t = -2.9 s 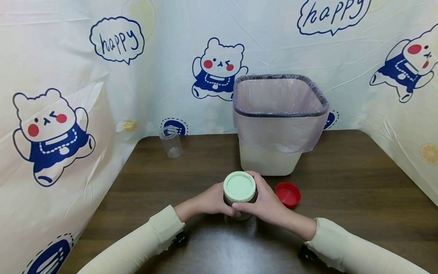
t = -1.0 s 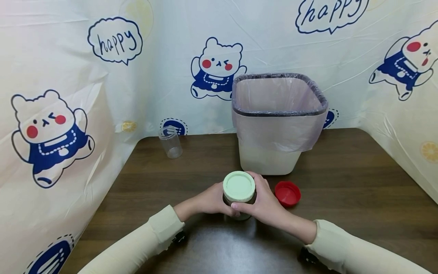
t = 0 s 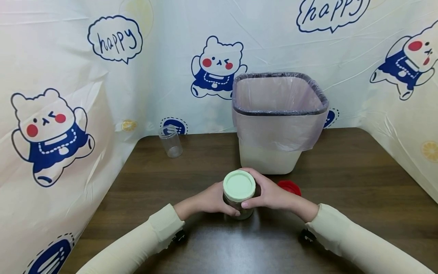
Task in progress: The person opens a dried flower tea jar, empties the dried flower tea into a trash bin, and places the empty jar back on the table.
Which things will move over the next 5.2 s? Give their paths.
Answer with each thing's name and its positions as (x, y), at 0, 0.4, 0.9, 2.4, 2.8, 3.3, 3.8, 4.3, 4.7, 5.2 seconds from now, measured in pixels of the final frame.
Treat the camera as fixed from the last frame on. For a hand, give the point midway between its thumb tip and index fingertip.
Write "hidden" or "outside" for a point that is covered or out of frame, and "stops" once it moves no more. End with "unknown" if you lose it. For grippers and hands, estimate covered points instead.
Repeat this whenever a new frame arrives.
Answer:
light green jar lid: (239, 185) (239, 185) (239, 185) (251, 167) (259, 165) (265, 167) (269, 170) (269, 171) (267, 174) (263, 179)
right hand: (232, 188) (234, 187) (232, 187) (245, 167) (251, 167) (257, 167) (259, 170) (260, 171) (258, 174) (253, 178)

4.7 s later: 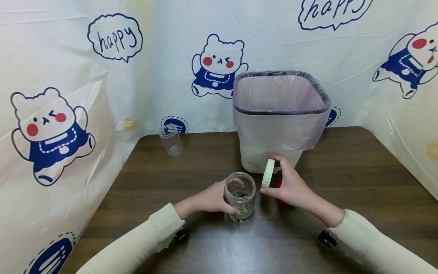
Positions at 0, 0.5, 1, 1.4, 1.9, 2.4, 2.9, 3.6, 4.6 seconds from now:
light green jar lid: (268, 174) (263, 179) (261, 181) (261, 185) (261, 189) stops
right hand: (259, 173) (253, 177) (252, 179) (251, 185) (252, 189) (251, 191) (251, 193) (252, 185) (263, 163)

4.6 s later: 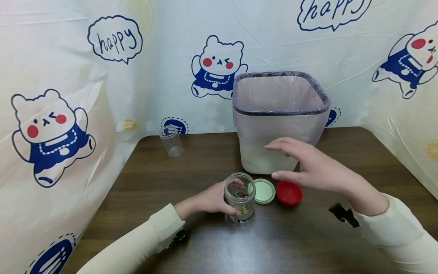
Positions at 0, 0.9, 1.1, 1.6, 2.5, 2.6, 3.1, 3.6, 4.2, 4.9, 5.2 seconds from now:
clear jar of dried flower tea: (240, 196) (240, 197) (240, 197) (240, 196) (240, 197) (240, 197) (239, 197) (233, 186) (219, 163) (208, 127) (208, 109)
left hand: (236, 200) (236, 200) (236, 200) (236, 201) (236, 200) (236, 200) (235, 200) (231, 189) (216, 165) (206, 124) (205, 105)
right hand: (263, 163) (310, 88) (317, 75) (316, 72) (310, 84) stops

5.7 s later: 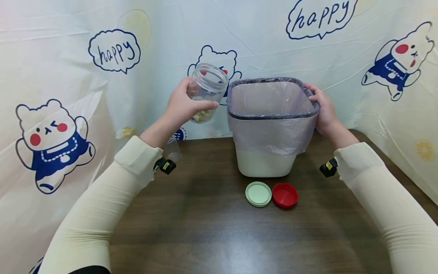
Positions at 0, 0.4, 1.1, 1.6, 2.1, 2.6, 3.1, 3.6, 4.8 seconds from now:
clear jar of dried flower tea: (206, 93) (211, 83) (219, 77) (221, 77) (224, 76) (226, 78) (228, 79) stops
left hand: (203, 91) (206, 82) (212, 79) (214, 75) (219, 76) (223, 78) stops

